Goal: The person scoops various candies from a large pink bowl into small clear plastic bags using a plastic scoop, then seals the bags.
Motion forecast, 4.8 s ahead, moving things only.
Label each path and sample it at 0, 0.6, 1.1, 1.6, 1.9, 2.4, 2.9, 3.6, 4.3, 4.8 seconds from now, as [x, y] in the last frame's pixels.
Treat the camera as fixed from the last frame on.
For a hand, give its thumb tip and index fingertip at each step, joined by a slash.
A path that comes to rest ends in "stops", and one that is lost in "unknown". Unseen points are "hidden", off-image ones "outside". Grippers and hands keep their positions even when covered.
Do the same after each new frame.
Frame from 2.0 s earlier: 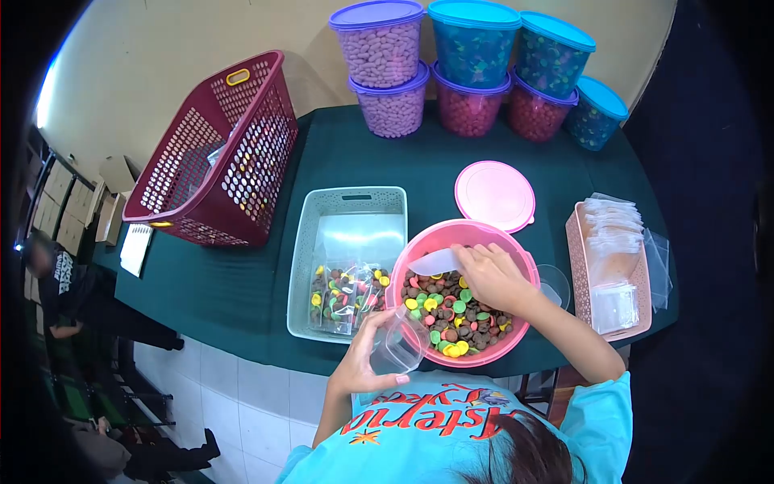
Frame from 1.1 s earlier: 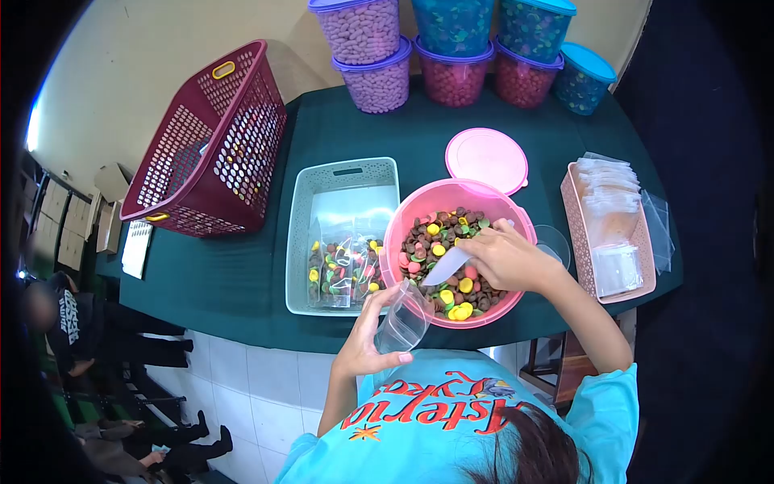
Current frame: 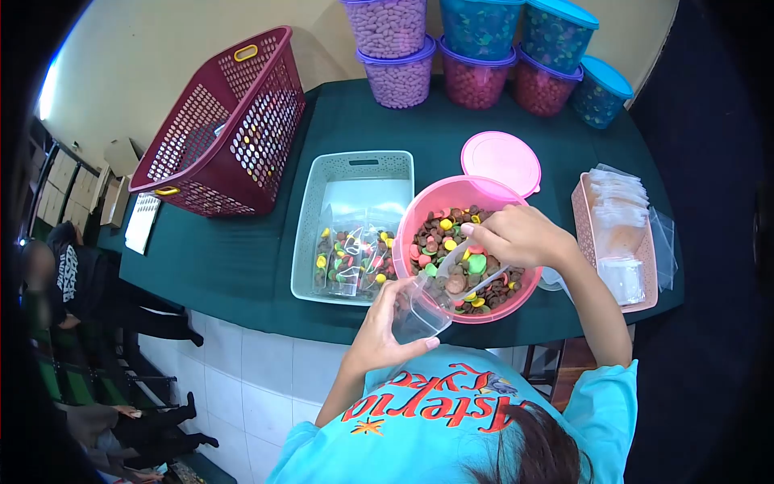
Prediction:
large translucent plastic scoop: [467, 266] [465, 272] [503, 242] [508, 259] [495, 264] [495, 269] [461, 287] [509, 234] [483, 233] [483, 233]
clear zip bag: [420, 311] [429, 309] [404, 299] [415, 312] [415, 307] [411, 293] [405, 289] [423, 297] [434, 277] [469, 283]
left hand: [433, 345]/[414, 281] [445, 340]/[422, 271] [416, 335]/[393, 264] [427, 353]/[407, 277] [425, 347]/[405, 273] [416, 332]/[403, 261] [399, 327]/[404, 258] [455, 324]/[430, 248] [463, 306]/[413, 235] [441, 264]/[449, 241]
right hand: [469, 228]/[483, 251] [442, 261]/[481, 267] [495, 216]/[518, 225] [506, 233]/[524, 235] [493, 238]/[508, 240] [489, 235]/[505, 239] [456, 243]/[470, 258] [446, 251]/[473, 249] [479, 276]/[480, 267] [520, 259]/[504, 260]

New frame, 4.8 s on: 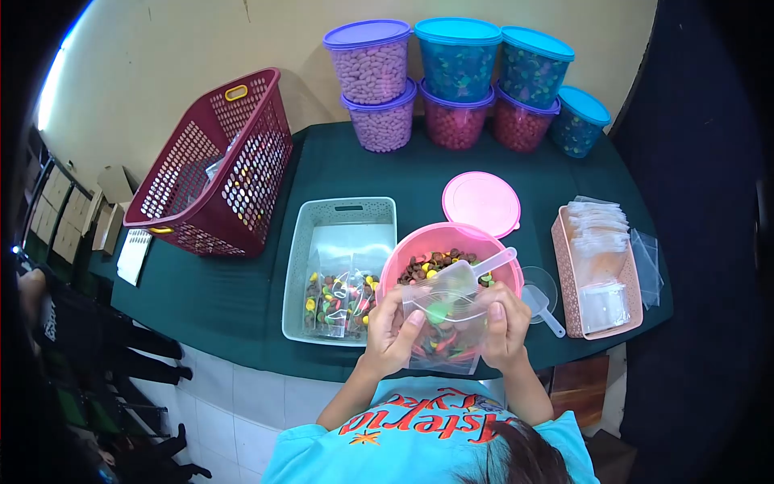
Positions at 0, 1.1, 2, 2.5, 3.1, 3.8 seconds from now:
clear zip bag: [444, 328] [451, 337] [448, 342] [441, 347] [435, 363] [325, 355]
left hand: [418, 312]/[425, 290] [435, 297]/[434, 297] [449, 305]/[448, 302] [445, 304]/[445, 302] [414, 339]/[418, 331] [279, 325]/[288, 323]
right hand: [490, 306]/[476, 306] [463, 298]/[465, 299] [462, 302]/[462, 304] [453, 303]/[456, 307] [460, 335]/[466, 334] [359, 363]/[359, 335]

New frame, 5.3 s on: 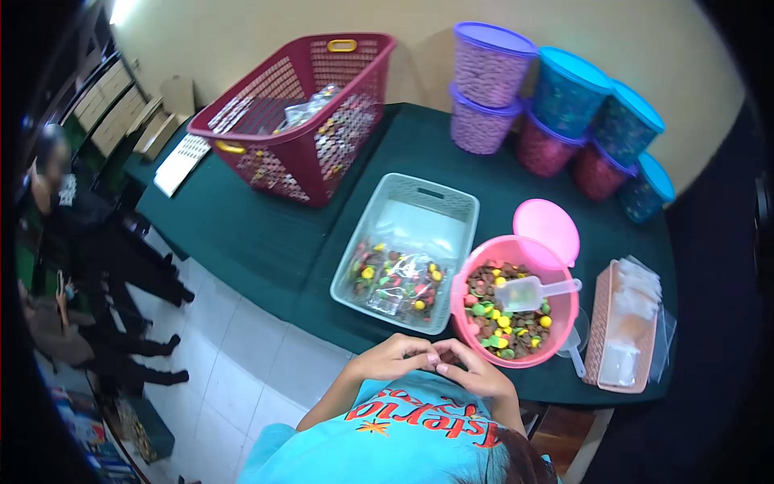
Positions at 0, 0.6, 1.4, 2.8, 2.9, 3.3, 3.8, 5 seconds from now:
clear zip bag: hidden hidden [620, 360] [479, 314] [480, 310] [490, 312] [473, 306] [509, 352]
left hand: [433, 360]/[436, 362] [566, 409]/[575, 395] [587, 407]/[604, 376] [492, 357]/[496, 315] [494, 352]/[495, 310] [506, 343]/[506, 299] [442, 312]/[396, 259] [504, 392]/[543, 323]
right hand: [438, 367]/[431, 352] [571, 392]/[572, 381] [607, 374]/[605, 375] [508, 373]/[519, 371] [509, 367]/[520, 366] [522, 342]/[538, 328] [519, 331]/[509, 322] [517, 360]/[516, 323]

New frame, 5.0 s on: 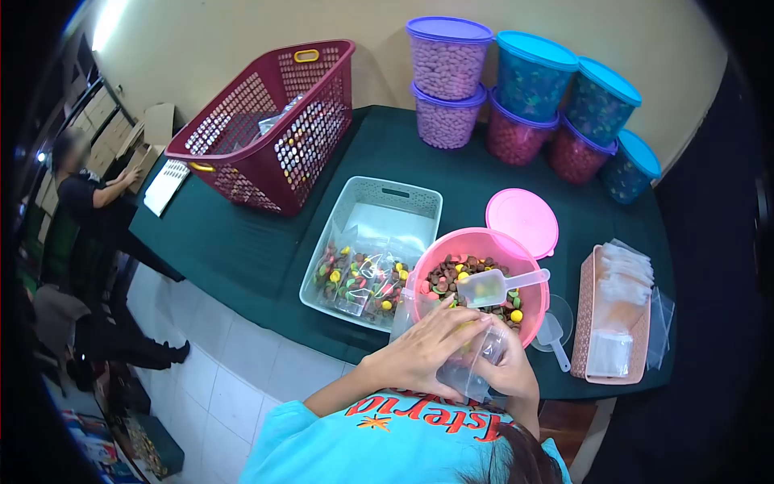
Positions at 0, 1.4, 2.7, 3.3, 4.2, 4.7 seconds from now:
large translucent plastic scoop: [491, 288] [478, 262] [481, 289] [458, 321] [505, 299] [509, 307]
clear zip bag: [457, 351] [412, 346] [414, 319] [432, 336] [379, 299] [379, 296]
left hand: [458, 392]/[489, 319] [421, 386]/[425, 317] [424, 361]/[418, 287] [443, 371]/[435, 297] [346, 292]/[394, 269] [351, 294]/[393, 268]
right hand: [468, 359]/[466, 320] [501, 268]/[496, 260] [494, 259]/[498, 273] [461, 301]/[488, 290] [523, 287]/[520, 281] [522, 291]/[526, 288]

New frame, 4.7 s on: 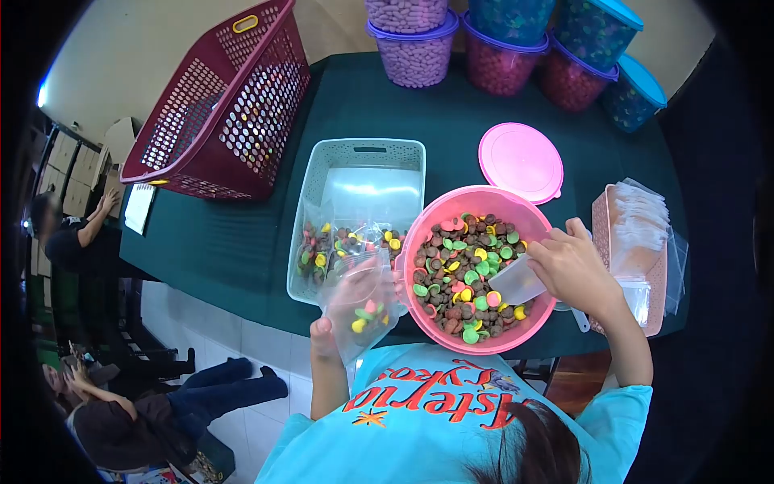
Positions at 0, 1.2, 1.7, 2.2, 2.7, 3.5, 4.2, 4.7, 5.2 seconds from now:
large translucent plastic scoop: [520, 281] [464, 274] [483, 294] [463, 283] [476, 285] [487, 272] [502, 266] stops
clear zip bag: [362, 305] [368, 331] [371, 347] [374, 348] [405, 344] [410, 333] [459, 347] [472, 334] [475, 336]
left hand: [323, 319]/[374, 258] [346, 347]/[384, 277] [346, 364]/[381, 290] [384, 388]/[375, 299] [442, 366]/[413, 300] [453, 352]/[416, 285] [439, 304]/[446, 291] [457, 286]/[463, 271] [475, 292]/[476, 289]
right hand: [534, 265]/[539, 260] [482, 273]/[478, 266] [499, 290]/[499, 284] [479, 280]/[478, 277] [496, 293]/[498, 276] [500, 307]/[500, 288] [503, 307]/[489, 301] [506, 295]/[498, 291] [505, 295]/[499, 294]

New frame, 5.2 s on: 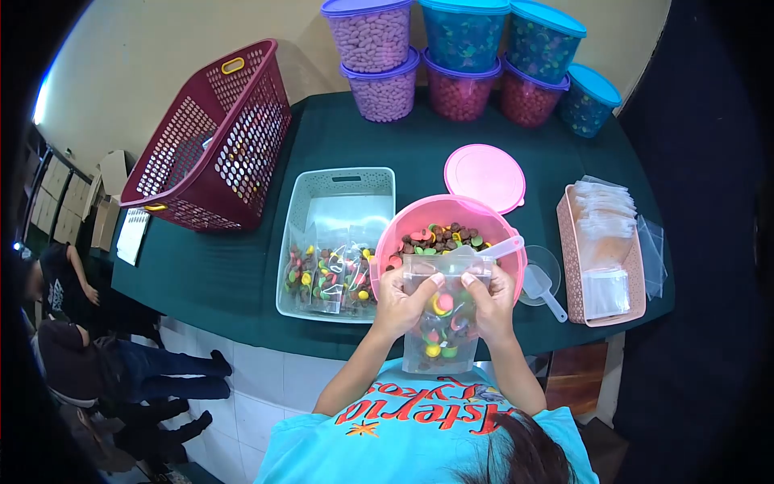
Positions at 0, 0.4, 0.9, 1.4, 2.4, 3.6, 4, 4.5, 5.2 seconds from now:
clear zip bag: [443, 315] [443, 319] [435, 328] [448, 348] [326, 291] [342, 273] [342, 273] hidden hidden
clear zip bag: hidden hidden hidden hidden hidden hidden hidden [614, 287] [633, 285]
left hand: [438, 277]/[440, 276] [446, 283]/[444, 272] [440, 284]/[442, 283] [438, 335]/[438, 328] [278, 271]/[294, 267] [310, 326]/[312, 330] [461, 394]/[469, 393] [583, 365]/[592, 343] [592, 358]/[604, 336]
right hand: [465, 276]/[460, 277] [456, 279]/[452, 279] [452, 282]/[451, 284] [479, 325]/[481, 324] [330, 323]/[330, 302] [344, 344]/[360, 318] [525, 347]/[529, 339] [591, 300]/[601, 295] [635, 290]/[629, 280]

